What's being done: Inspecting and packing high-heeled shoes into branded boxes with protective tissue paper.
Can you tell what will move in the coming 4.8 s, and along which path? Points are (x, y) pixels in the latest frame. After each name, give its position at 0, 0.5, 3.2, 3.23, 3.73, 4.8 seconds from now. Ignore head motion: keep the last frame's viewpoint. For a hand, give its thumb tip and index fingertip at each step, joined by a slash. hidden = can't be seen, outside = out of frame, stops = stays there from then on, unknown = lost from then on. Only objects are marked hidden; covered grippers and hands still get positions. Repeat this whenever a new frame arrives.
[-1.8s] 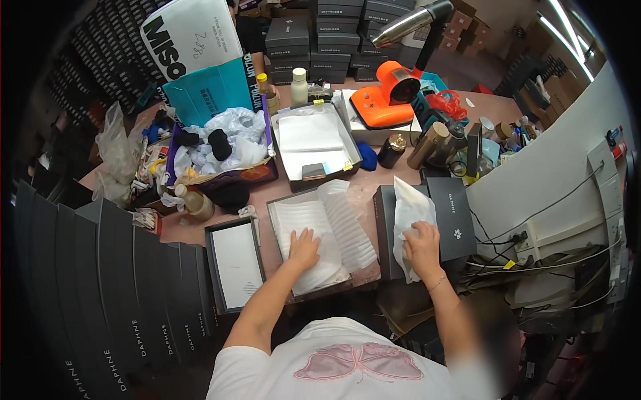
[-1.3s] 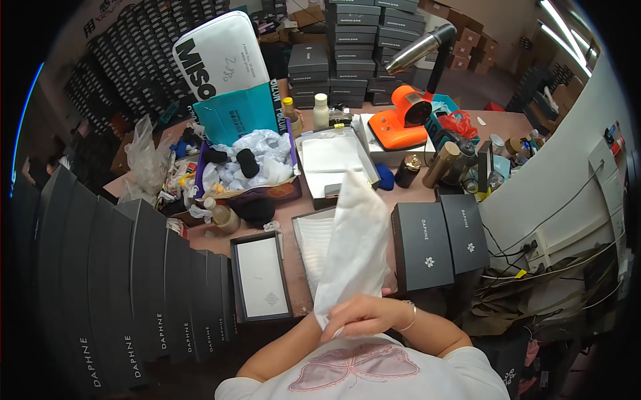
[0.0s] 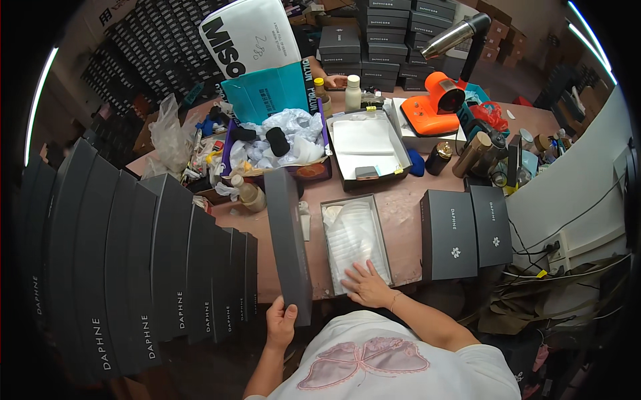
dark gray DAPHNE shoebox lid: (287, 245) (360, 245) (468, 228) stops
dark gray DAPHNE shoebox lid: hidden hidden (363, 261) (365, 259) (295, 257) (259, 253)
dark gray shoebox base: hidden hidden (364, 266) (367, 264) (353, 243) (353, 243)
left hand: (297, 302)/(301, 294) (340, 274)/(324, 262) (334, 267)/(340, 267) (333, 264)/(338, 264) (268, 264)/(260, 255) (353, 277)/(355, 270)
right hand: (351, 292)/(344, 279) (383, 255)/(386, 248) (381, 275)/(387, 265) (383, 271)/(389, 264) (333, 308)/(331, 279) (356, 274)/(356, 272)

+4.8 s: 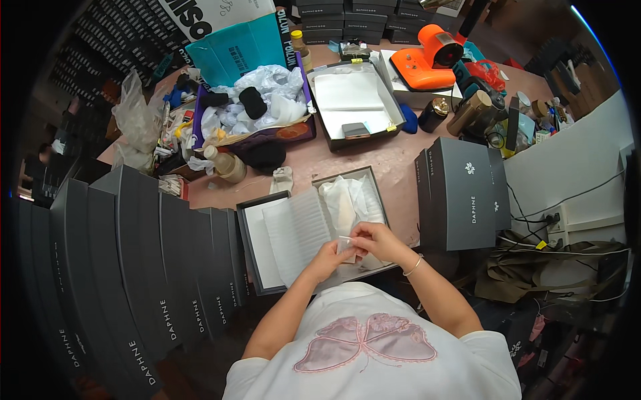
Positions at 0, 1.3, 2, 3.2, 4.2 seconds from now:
cream satin high heel with bow: (346, 212) (339, 206) (314, 238) (313, 269) (328, 267)
white shoe dust bag: (353, 205) (336, 195) (306, 238) (262, 227) (264, 239)
left hand: (349, 248)/(351, 239) (336, 226)/(327, 213) (254, 225)/(268, 215) (296, 244)/(287, 229) (297, 254)/(322, 244)
right hand: (353, 246)/(353, 242) (349, 221)/(353, 206) (352, 242)/(350, 206) (338, 228)/(332, 224) (322, 260)/(314, 245)

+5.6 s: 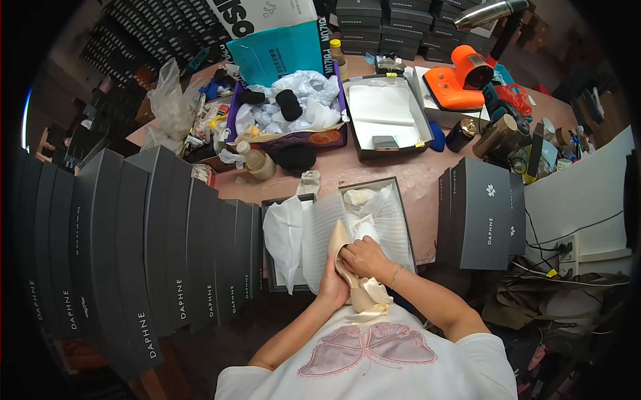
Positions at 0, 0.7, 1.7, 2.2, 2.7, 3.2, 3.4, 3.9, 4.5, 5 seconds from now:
cream satin high heel with bow: (353, 268) (345, 263) (342, 261) (334, 269) (335, 268) (335, 267) (335, 266) (337, 268) (346, 266) (298, 238)
white toe insert: (365, 229) (369, 233) (369, 233) (369, 233) (360, 242) (328, 255) (328, 253) (330, 255) (338, 251) hidden
left hand: (329, 251)/(348, 248) (318, 250)/(334, 245) (315, 234)/(333, 234) (309, 237)/(326, 236) (307, 256)/(333, 253) (331, 263)/(340, 262) (316, 254)/(336, 253) (321, 255)/(343, 260) (339, 258)/(356, 261) (305, 225)/(295, 210)
right hand: (346, 264)/(345, 256) (313, 259)/(324, 245) (322, 288)/(319, 256) (340, 284)/(334, 273) (367, 260)/(366, 256) (367, 236)/(366, 227) (353, 253)/(349, 241) (366, 255)/(366, 234) (345, 254)/(344, 232) (391, 238)/(387, 226)

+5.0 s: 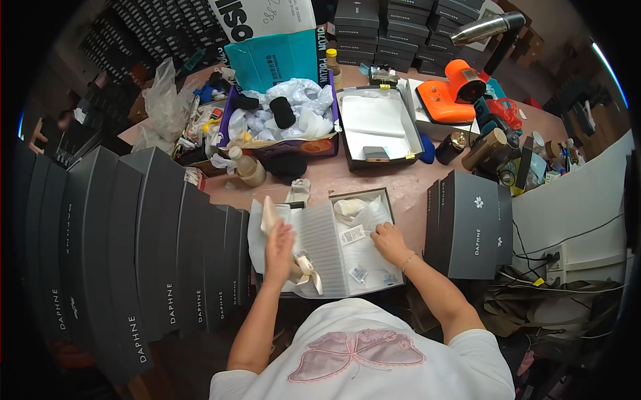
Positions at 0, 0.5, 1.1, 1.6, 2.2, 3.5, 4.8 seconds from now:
cream satin high heel with bow: hidden (351, 214) (358, 220) (362, 237) (352, 223) (348, 266) (352, 269)
white shoe dust bag: hidden (351, 214) (358, 222) (358, 226) (331, 216) (341, 214) (341, 214)
translucent white tissue sheet: (373, 237) (375, 239) (409, 236) hidden hidden hidden hidden
left hand: (292, 235)/(282, 219) (367, 254)/(358, 247) (395, 296)/(398, 287) (346, 227)/(360, 226) (278, 195)/(288, 192) (343, 269)/(353, 265) (354, 277)/(340, 258)
right hand: (377, 248)/(373, 236) (394, 248)/(394, 241) (367, 223)/(362, 203) (373, 212)/(374, 207) (370, 279)/(373, 254) (350, 257)/(344, 244) (347, 271)/(351, 249)

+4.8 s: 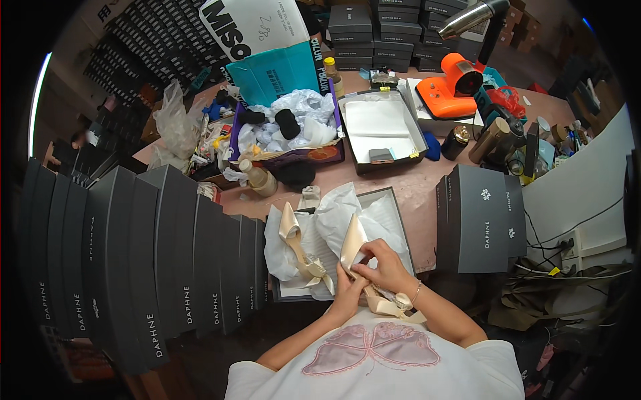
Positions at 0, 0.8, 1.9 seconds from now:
cream satin high heel with bow: (365, 268) (350, 264) (350, 259)
white toe insert: hidden (372, 244) (368, 223)
left hand: (366, 275)/(353, 258) (351, 271)/(340, 256) (320, 254)/(343, 248)
right hand: (358, 270)/(362, 249) (370, 258)/(368, 241) (334, 274)/(334, 254)

